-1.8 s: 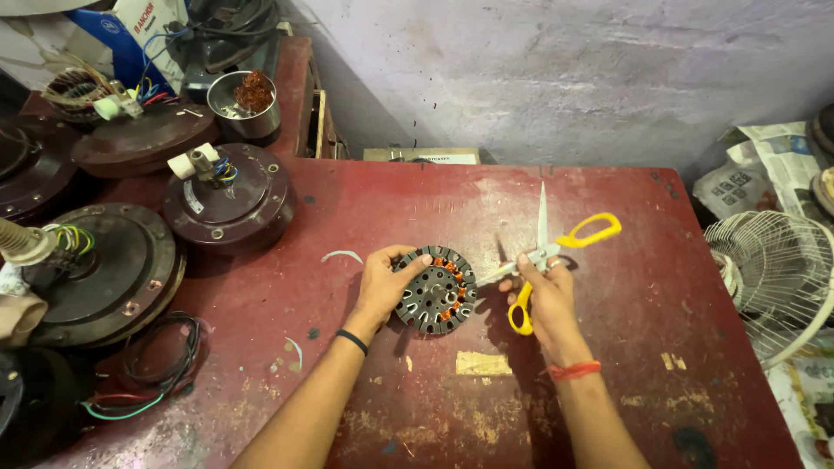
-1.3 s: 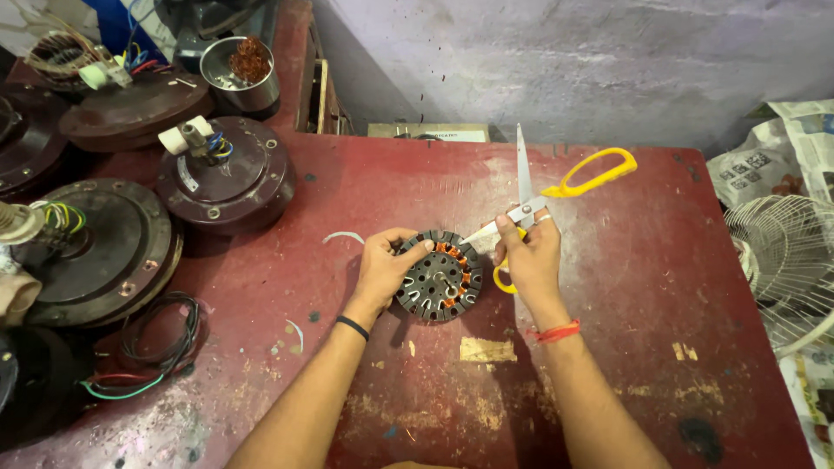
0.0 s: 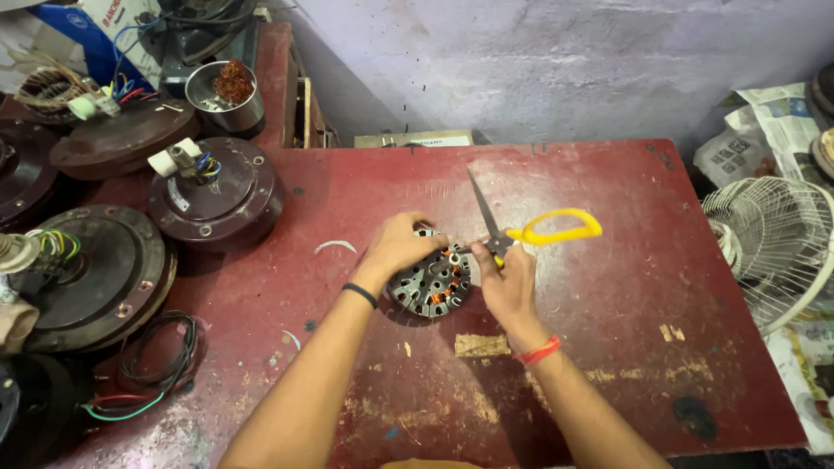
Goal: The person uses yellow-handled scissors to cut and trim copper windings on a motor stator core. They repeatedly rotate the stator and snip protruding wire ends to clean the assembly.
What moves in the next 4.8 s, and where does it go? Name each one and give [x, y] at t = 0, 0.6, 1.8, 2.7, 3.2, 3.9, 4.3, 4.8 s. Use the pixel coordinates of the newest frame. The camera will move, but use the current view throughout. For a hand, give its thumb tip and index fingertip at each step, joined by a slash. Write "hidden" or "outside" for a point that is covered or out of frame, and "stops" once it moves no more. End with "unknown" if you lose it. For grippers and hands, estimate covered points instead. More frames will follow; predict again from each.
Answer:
yellow-handled scissors: [500, 241] [501, 229] [461, 244] [484, 246] [474, 255] [472, 251] [497, 235] [531, 256]
left hand: [445, 241]/[429, 225] [439, 253]/[429, 237] [437, 252]/[428, 234] [440, 252]/[430, 239] [438, 250]/[431, 238] [438, 248]/[430, 236] [425, 257]/[427, 239] [426, 254]/[421, 224]
right hand: [474, 244]/[475, 245] [475, 237]/[477, 242] [446, 251]/[452, 251] [461, 249]/[458, 246] [454, 254]/[456, 251] [450, 252]/[454, 258] [471, 241]/[467, 240] [482, 253]/[490, 248]

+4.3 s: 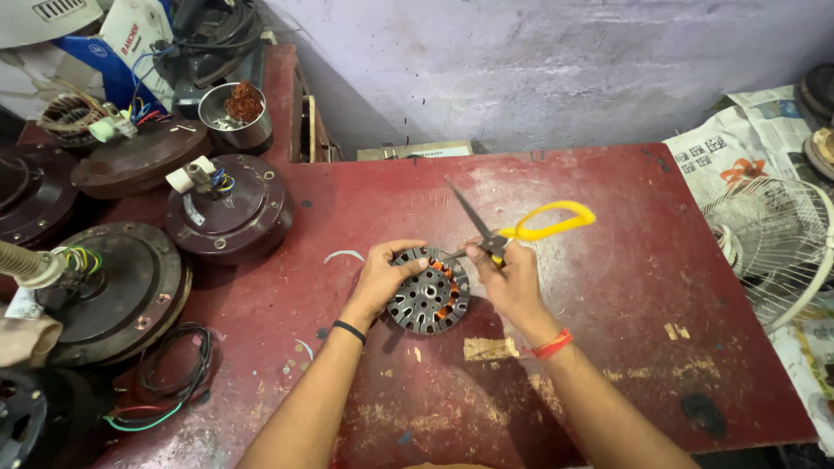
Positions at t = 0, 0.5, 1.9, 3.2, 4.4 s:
yellow-handled scissors: [495, 241] [529, 260] [542, 283] [532, 296] [501, 307]
round stator core with copper windings and shaft: [426, 290] [424, 276] [438, 275] stops
left hand: [425, 265]/[427, 248] [427, 263]/[420, 233] [438, 278]/[445, 245] [452, 265]/[443, 243] [451, 265]/[445, 242]
right hand: [469, 248]/[466, 247] [481, 260]/[489, 254] [493, 272]/[499, 275] [501, 259]/[493, 275] [476, 268]/[486, 286]

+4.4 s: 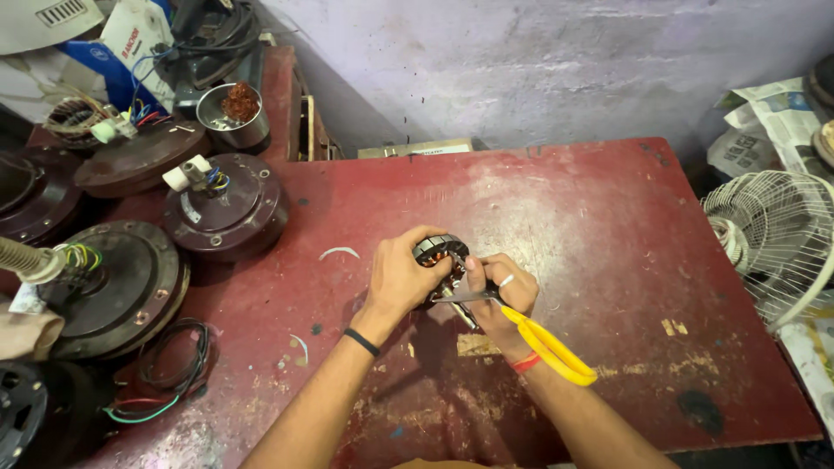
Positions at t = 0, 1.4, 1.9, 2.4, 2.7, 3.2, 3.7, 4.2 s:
yellow-handled scissors: [494, 297] [514, 265] [503, 282] [482, 302] [468, 296] [467, 299] [466, 290] [514, 295]
round stator core with copper windings and shaft: [439, 266] [427, 265] [424, 269] stops
left hand: [447, 258]/[442, 235] [438, 255]/[424, 230] [433, 252]/[422, 235] [426, 254]/[415, 237] [423, 256]/[411, 240] [423, 255]/[406, 239] [425, 257]/[408, 243] [419, 264]/[403, 236]
right hand: [470, 259]/[480, 277] [478, 236]/[493, 265] [473, 249]/[486, 271] [464, 265]/[471, 280] [452, 260]/[463, 280] [445, 265]/[461, 285] [451, 253]/[467, 279] [488, 256]/[492, 283]

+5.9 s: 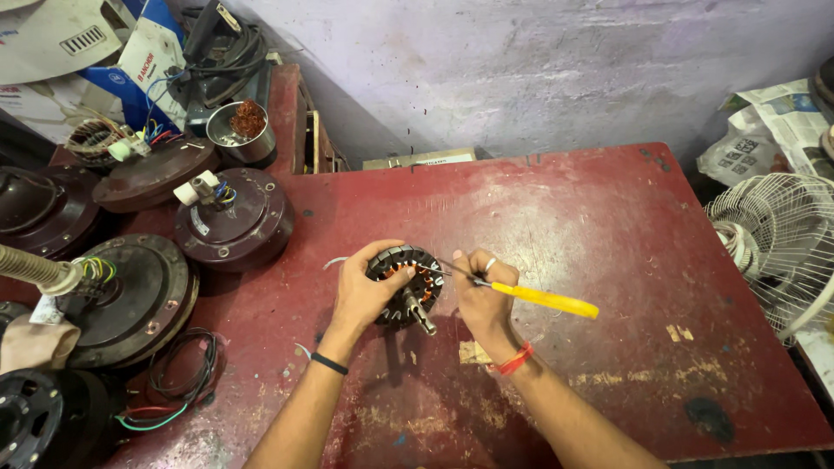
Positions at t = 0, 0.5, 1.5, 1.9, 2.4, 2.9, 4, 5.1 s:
yellow-handled scissors: [485, 283] [472, 318] [436, 261] [425, 259] [413, 261] [509, 261] [476, 253] [501, 281]
round stator core with copper windings and shaft: [404, 284] [403, 305] [397, 313] [397, 315] [396, 315] [394, 281] [400, 273] [394, 278]
left hand: [411, 271]/[401, 246] [413, 286]/[402, 267] [399, 286]/[400, 273] [399, 290]/[399, 272] [397, 287]/[400, 273] [384, 255]/[384, 241] [404, 266]/[400, 249] [400, 266]/[390, 254]
right hand: [459, 254]/[474, 282] [449, 285]/[465, 309] [419, 257]/[430, 267] [408, 264]/[422, 266] [398, 267]/[406, 271] [478, 242]/[472, 259] [442, 255]/[443, 259] [475, 264]/[463, 271]

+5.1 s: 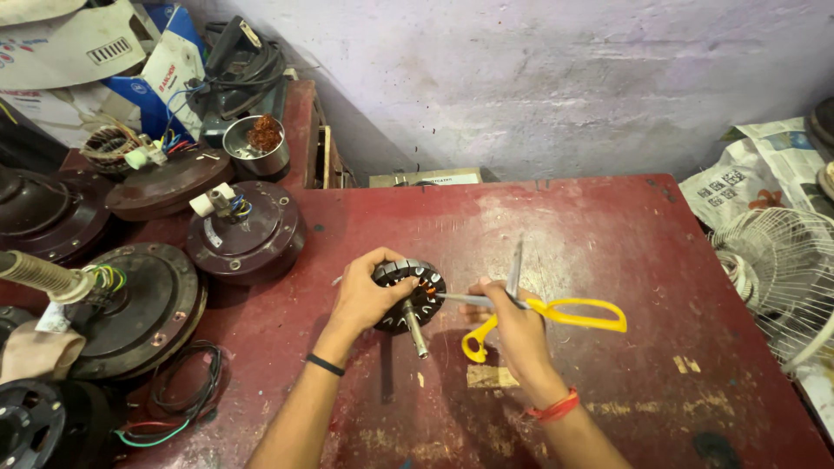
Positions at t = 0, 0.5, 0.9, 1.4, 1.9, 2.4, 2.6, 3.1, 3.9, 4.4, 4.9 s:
yellow-handled scissors: [513, 302] [490, 310] [467, 308] [461, 319] [467, 307] [504, 298] [501, 289] [475, 308] [461, 317] [467, 303] [496, 305]
left hand: [412, 284]/[403, 271] [418, 279]/[408, 268] [414, 277]/[405, 266] [413, 285]/[410, 265] [415, 289]/[412, 266] [422, 287]/[420, 256] stops
right hand: [488, 285]/[475, 291] [454, 301]/[451, 290] [437, 297]/[434, 292] [437, 302]/[433, 293] [442, 295]/[436, 293] [473, 290]/[466, 287] [472, 282]/[466, 285] [453, 296]/[449, 288] [448, 308]/[439, 296] [444, 288]/[444, 286] [470, 294]/[466, 292]

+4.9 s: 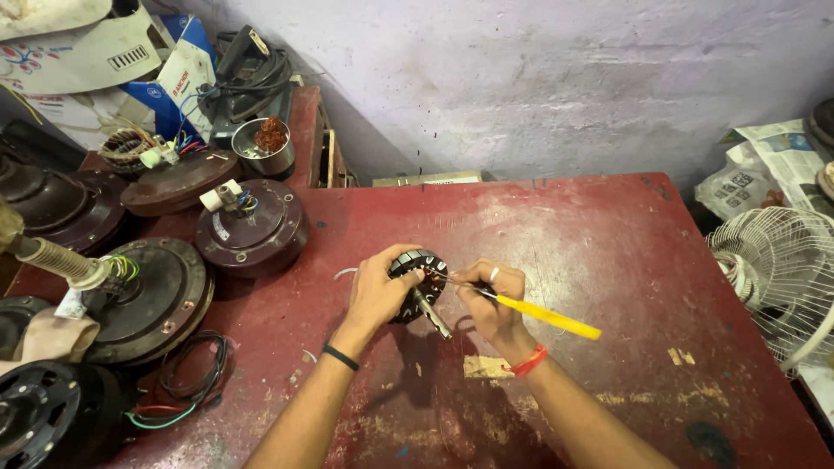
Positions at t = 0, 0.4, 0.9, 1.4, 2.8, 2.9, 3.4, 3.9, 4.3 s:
yellow-handled scissors: [489, 293] [457, 307] [456, 308] [438, 299] [464, 321] [453, 318] [451, 303] [444, 292] [448, 295]
left hand: [421, 273]/[419, 250] [411, 268]/[406, 249] [406, 266]/[400, 249] [407, 270]/[402, 252] [411, 260]/[408, 248] [413, 259]/[409, 247] [421, 258]/[413, 245] stops
right hand: [464, 283]/[460, 281] [440, 293]/[442, 290] [444, 300]/[441, 286] [425, 282]/[423, 278] [446, 303]/[441, 288] [440, 300]/[437, 283] [438, 294]/[436, 275] [439, 291]/[432, 272] [441, 303]/[431, 276]

